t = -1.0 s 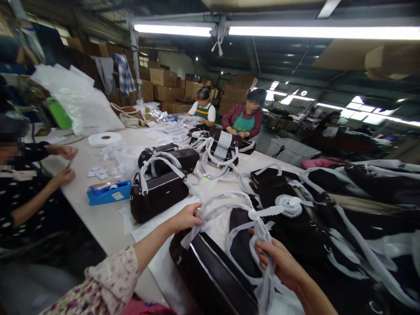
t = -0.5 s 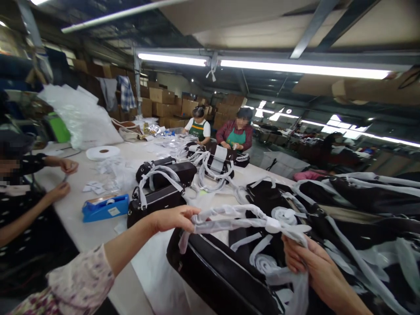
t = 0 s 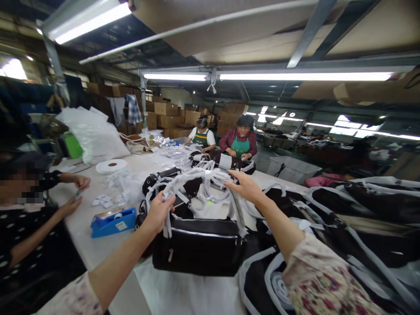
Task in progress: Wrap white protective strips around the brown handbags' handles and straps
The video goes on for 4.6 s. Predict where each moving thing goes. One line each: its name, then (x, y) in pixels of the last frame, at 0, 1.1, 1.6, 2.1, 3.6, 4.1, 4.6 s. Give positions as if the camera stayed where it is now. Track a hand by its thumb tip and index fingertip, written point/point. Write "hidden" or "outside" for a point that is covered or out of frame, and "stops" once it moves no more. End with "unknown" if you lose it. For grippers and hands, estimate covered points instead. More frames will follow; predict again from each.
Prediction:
dark brown handbag with white-wrapped handles: (198, 245) (211, 199) (213, 205) (218, 216) (218, 222) stops
dark brown handbag with tan lining: (266, 280) (266, 280) (266, 280) (266, 280) (275, 310) outside outside
left hand: (175, 198)/(174, 197) (190, 162)/(187, 170) (199, 204)/(196, 202) (197, 217)/(192, 214) (224, 303)/outside unknown
right hand: (228, 184)/(227, 178) (225, 211)/(236, 202) unknown

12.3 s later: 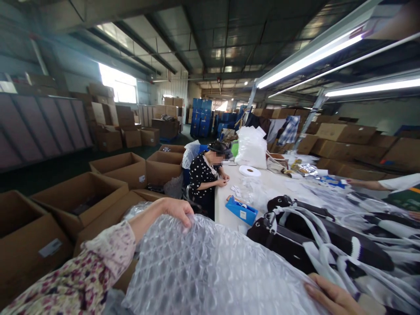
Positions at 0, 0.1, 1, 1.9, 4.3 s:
clear air-cushion wrap sheet: (213, 271) (210, 273) (217, 306) (144, 271) (244, 314)
left hand: (188, 229)/(187, 230) (187, 230)/(187, 231) (195, 265)/(203, 255) (160, 209)/(147, 210) (259, 263)/(246, 259)

